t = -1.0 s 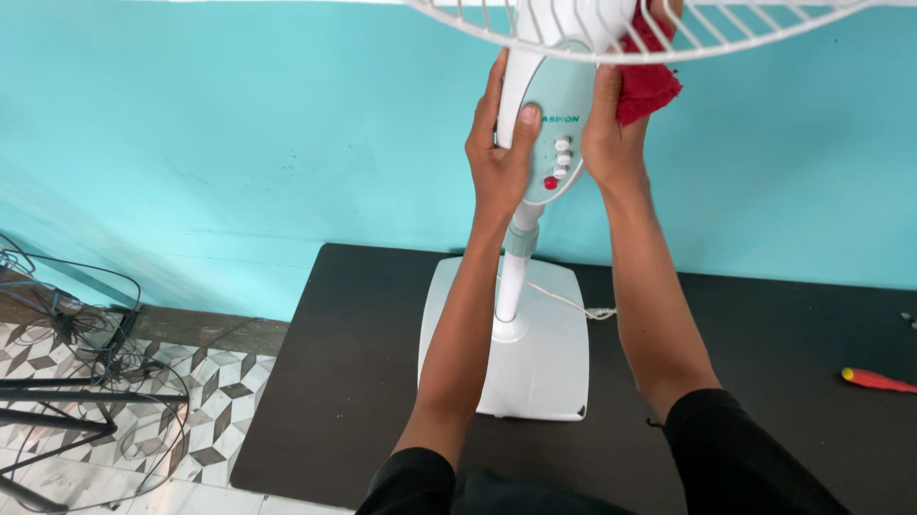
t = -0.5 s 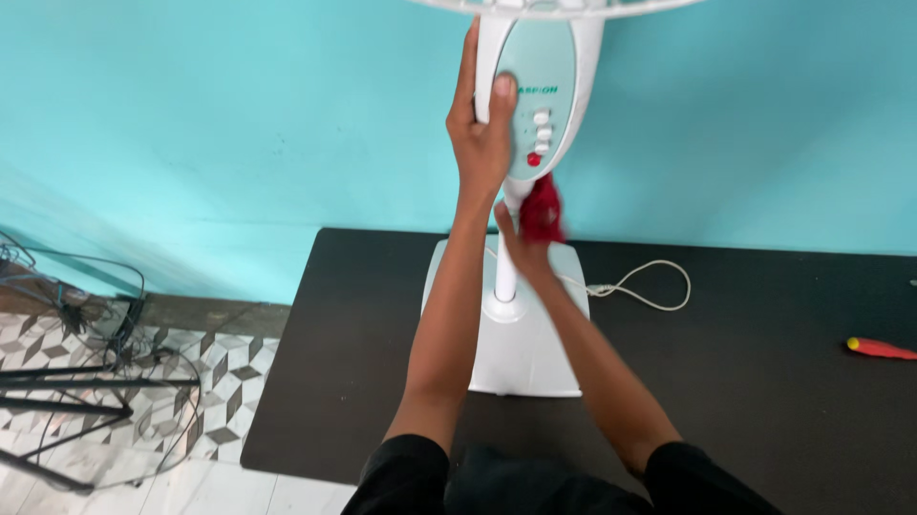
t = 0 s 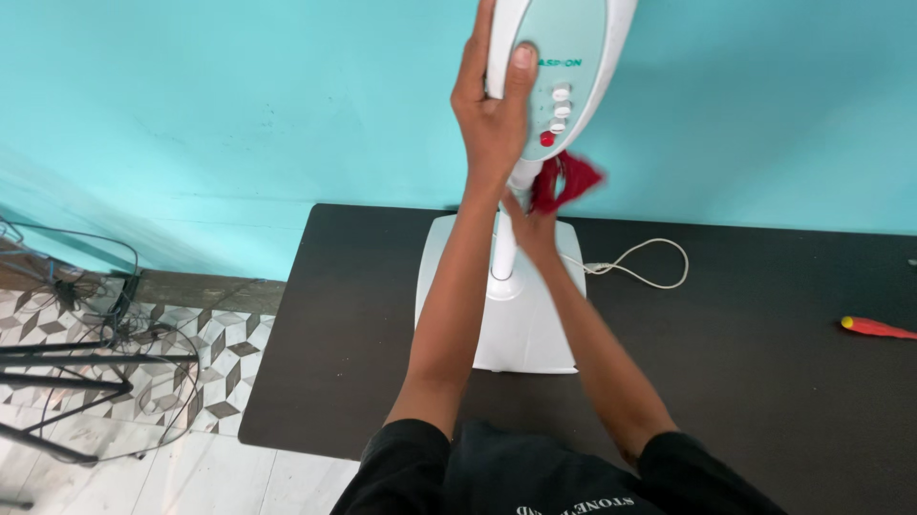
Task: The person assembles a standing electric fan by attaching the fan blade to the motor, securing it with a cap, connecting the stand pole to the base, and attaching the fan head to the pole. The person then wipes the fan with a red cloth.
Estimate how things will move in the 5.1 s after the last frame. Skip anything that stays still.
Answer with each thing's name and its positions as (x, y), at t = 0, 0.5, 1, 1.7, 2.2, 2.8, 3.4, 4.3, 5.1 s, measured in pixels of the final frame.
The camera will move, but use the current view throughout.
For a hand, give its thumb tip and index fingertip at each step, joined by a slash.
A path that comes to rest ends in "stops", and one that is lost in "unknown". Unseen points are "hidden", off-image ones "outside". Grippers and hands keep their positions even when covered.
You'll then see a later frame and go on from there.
red cloth: (565, 180) (555, 184) (542, 225) (511, 267) (517, 250) (570, 169) (547, 221) (532, 257) (509, 249)
left hand: (524, 57)/(491, 11) (512, 52)/(476, 8) (520, 59)/(484, 9) (521, 53)/(511, 30) (537, 65)/(526, 72) unknown
right hand: (503, 201)/(526, 170) (509, 193)/(514, 169) (501, 220)/(520, 199) (470, 249)/(528, 224) (484, 240)/(538, 225) (595, 128)/(564, 122) (561, 202)/(547, 192) (513, 251)/(521, 232) (533, 247)/(530, 216)

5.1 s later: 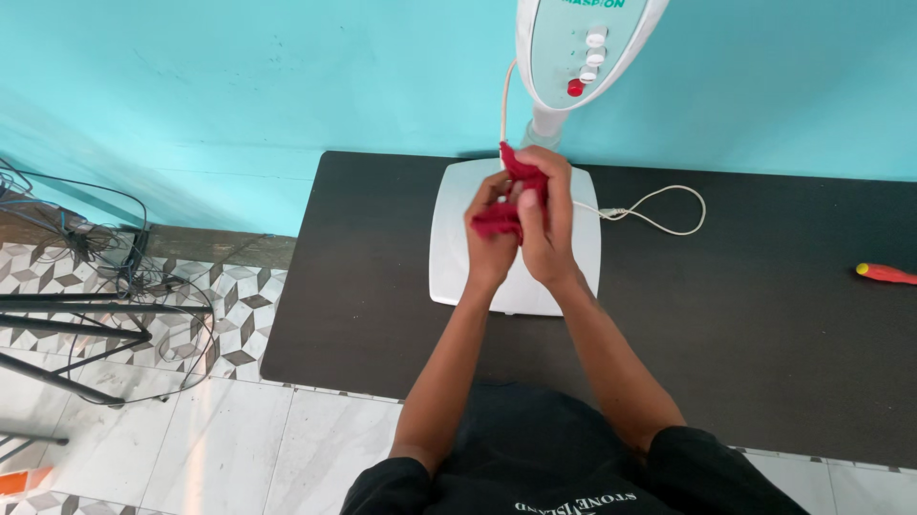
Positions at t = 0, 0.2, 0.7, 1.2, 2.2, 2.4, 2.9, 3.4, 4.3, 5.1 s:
red cloth: (512, 193) (502, 154) (542, 149) (529, 187) (529, 293) (484, 245) (475, 274) (497, 277) (594, 341) (598, 393)
left hand: (523, 192)/(520, 174) (499, 148)/(495, 140) (504, 89)/(537, 79) (493, 138)/(519, 135) (521, 285)/(504, 263) (479, 239)/(456, 229) (466, 263)/(446, 253) (494, 269)/(476, 255) (587, 343)/(590, 315) (583, 416)/(586, 384)
right hand: (537, 188)/(533, 155) (564, 135)/(602, 95) (548, 71)/(627, 8) (542, 67)/outside (581, 133)/(615, 85) (573, 185)/(588, 152) (610, 303)/(614, 284) (643, 329)/(644, 312) (655, 375)/(651, 355) (610, 400)/(610, 379)

